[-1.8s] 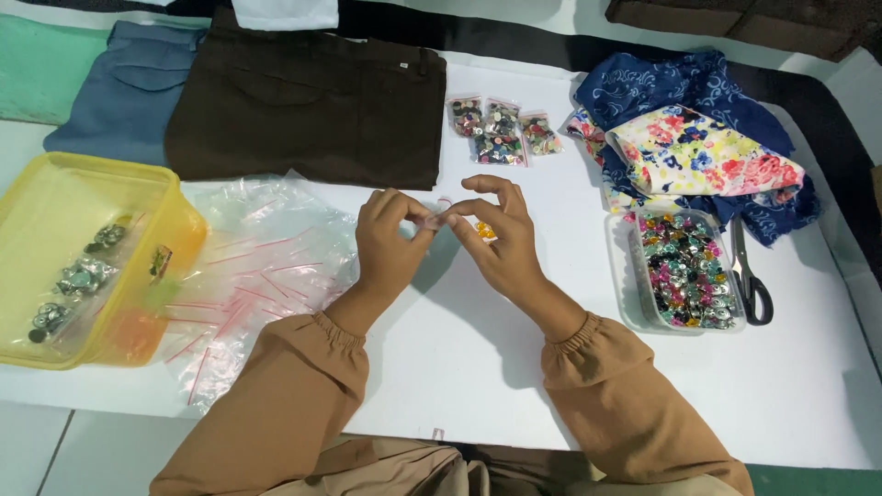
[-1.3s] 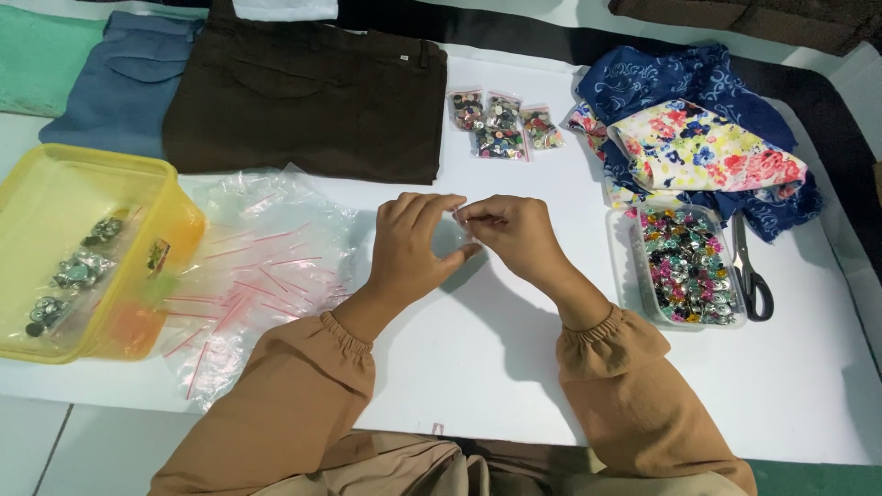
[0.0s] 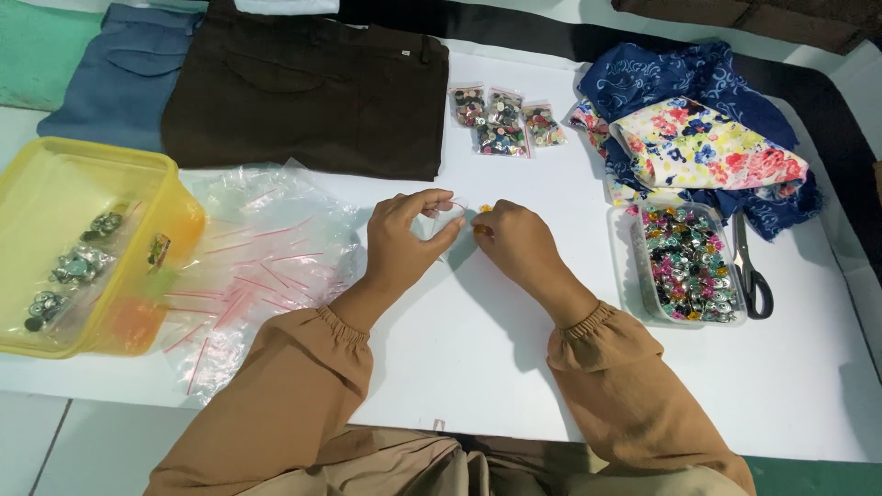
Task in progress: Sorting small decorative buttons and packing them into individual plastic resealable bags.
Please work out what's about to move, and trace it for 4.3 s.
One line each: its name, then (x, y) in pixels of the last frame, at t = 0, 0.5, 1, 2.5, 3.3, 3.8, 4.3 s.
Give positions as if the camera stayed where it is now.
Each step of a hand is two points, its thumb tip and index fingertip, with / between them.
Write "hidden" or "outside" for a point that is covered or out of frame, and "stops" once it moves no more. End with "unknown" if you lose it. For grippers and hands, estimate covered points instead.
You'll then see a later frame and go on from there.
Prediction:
orange button: (481, 213) (482, 192) (479, 190) hidden hidden hidden hidden
orange button: hidden hidden hidden hidden (495, 209) (494, 181) (483, 184)
right hand: (483, 233)/(479, 223) (481, 197)/(483, 184) (478, 192)/(481, 182) (464, 208)/(465, 187) (504, 216)/(498, 197) (493, 192)/(495, 174) (483, 193)/(484, 175)

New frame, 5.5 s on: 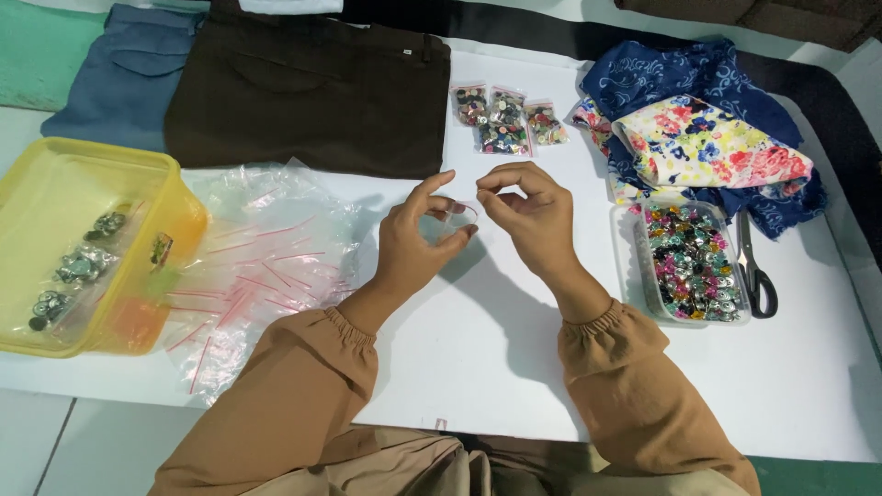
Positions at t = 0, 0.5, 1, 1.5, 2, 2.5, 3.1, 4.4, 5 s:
small clear zip bag: (456, 222) (451, 217) (435, 220) (380, 240) (85, 245) (104, 213) hidden hidden hidden
left hand: (471, 229)/(453, 176) (465, 221)/(444, 171) (459, 207)/(433, 180) (394, 247)/(382, 225) (76, 233)/(67, 236) (74, 220)/(40, 195) (127, 248)/(124, 213) (664, 240)/(677, 231) (670, 237)/(679, 231)
right hand: (480, 194)/(481, 181) (470, 209)/(463, 185) (435, 238)/(459, 160) (391, 229)/(392, 214) (117, 274)/(105, 197) (141, 210)/(129, 211) (151, 228)/(157, 226) (740, 246)/(741, 233) (730, 256)/(720, 240)

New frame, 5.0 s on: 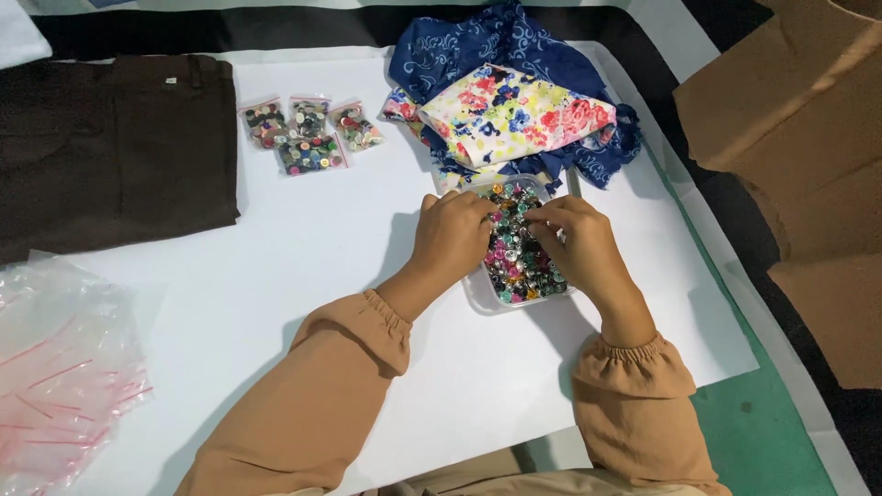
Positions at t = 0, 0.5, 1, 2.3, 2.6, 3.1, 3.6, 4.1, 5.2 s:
left hand: (485, 220)/(493, 210) (496, 228)/(503, 219) (503, 250)/(502, 240) (293, 258)/(302, 250) (288, 254)/(295, 245) (348, 268)/(359, 252) (496, 272)/(500, 262) (490, 270)/(495, 265) (503, 251)/(505, 241)
right hand: (539, 226)/(525, 212) (530, 231)/(514, 220) (520, 230)/(513, 214) (320, 244)/(316, 240) (319, 245)/(316, 241) (403, 241)/(385, 230) (512, 233)/(512, 215) (511, 233)/(510, 225) (518, 217)/(517, 210)

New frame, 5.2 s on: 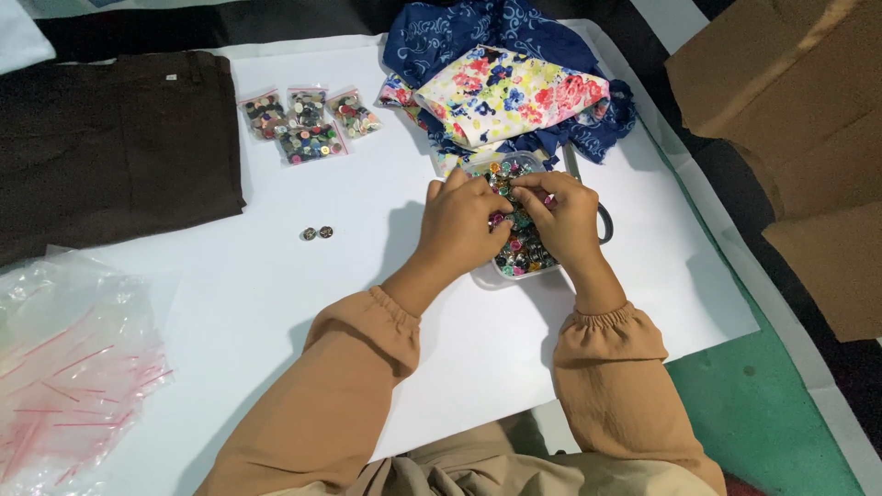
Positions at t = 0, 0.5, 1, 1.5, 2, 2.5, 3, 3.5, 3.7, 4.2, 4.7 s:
round silver button: hidden (508, 211) (456, 185) (308, 246) stops
round silver button: hidden hidden (493, 187) (329, 231) stops
round silver button: hidden hidden hidden hidden hidden hidden hidden hidden hidden (506, 202) (411, 225)
round silver button: hidden hidden hidden hidden hidden hidden hidden hidden hidden (533, 200) (444, 222)
left hand: (503, 222)/(505, 213) (500, 211)/(505, 207) (450, 191)/(461, 177) (297, 252)/(295, 237) (297, 244)/(292, 227) (404, 264)/(413, 261) (532, 255)/(531, 227) (502, 214)/(510, 204) (498, 210)/(506, 199) (500, 211)/(507, 196) (411, 234)/(412, 219)
right hand: (516, 189)/(515, 181) (522, 188)/(519, 181) (498, 186)/(494, 178) (338, 236)/(332, 231) (330, 235)/(322, 226) (475, 213)/(464, 198) (562, 248)/(551, 222) (529, 226)/(518, 205) (535, 212)/(530, 194) (529, 208)/(524, 187) (456, 234)/(442, 217)

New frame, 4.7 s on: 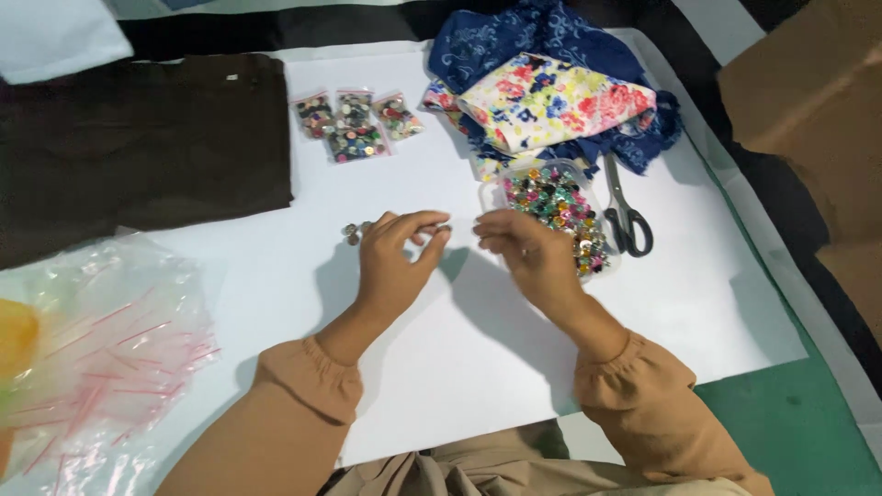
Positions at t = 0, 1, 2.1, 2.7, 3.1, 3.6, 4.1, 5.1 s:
round silver button: (445, 226) (348, 246) (350, 257) stops
round silver button: (478, 225) (359, 238) (370, 252) stops
round silver button: hidden hidden hidden hidden hidden hidden (549, 209) (440, 227)
round silver button: hidden hidden hidden hidden hidden hidden (567, 202) (499, 210)
left hand: (446, 235)/(447, 221) (342, 252)/(345, 243) (518, 260)/(526, 248) (552, 248)/(562, 238) (559, 234)/(556, 230) (550, 223)/(559, 206) (545, 212)/(550, 204) (433, 235)/(439, 224)
right hand: (489, 237)/(477, 220) (369, 236)/(365, 235) (563, 212)/(558, 196) (607, 240)/(597, 228) (580, 233)/(574, 223) (582, 213)/(581, 209) (574, 202)/(567, 198) (498, 212)/(501, 220)

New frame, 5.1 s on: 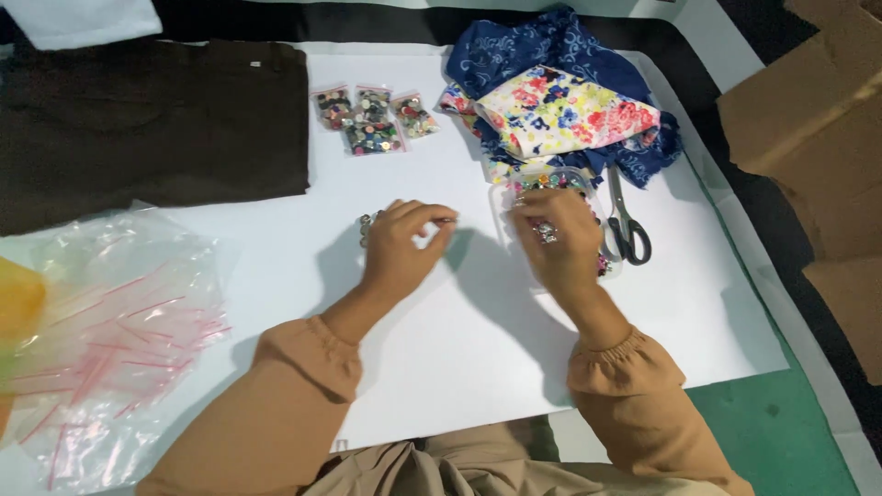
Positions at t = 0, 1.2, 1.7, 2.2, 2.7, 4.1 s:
round silver button: (453, 222) hidden (339, 257) (339, 257) (339, 257) hidden
round silver button: (517, 207) hidden (358, 252) (358, 252) (358, 252) hidden
small clear zip bag: hidden hidden hidden (86, 480) (137, 336) (282, 195)
left hand: (448, 229)/(456, 218) (328, 227)/(327, 206) (117, 478)/(88, 415) outside/(79, 486) (118, 417)/(105, 408) (256, 185)/(259, 183)
right hand: (514, 210)/(517, 216) (354, 252)/(349, 249) (174, 399)/(164, 388) outside/(107, 487) (153, 311)/(143, 304) (320, 202)/(317, 194)

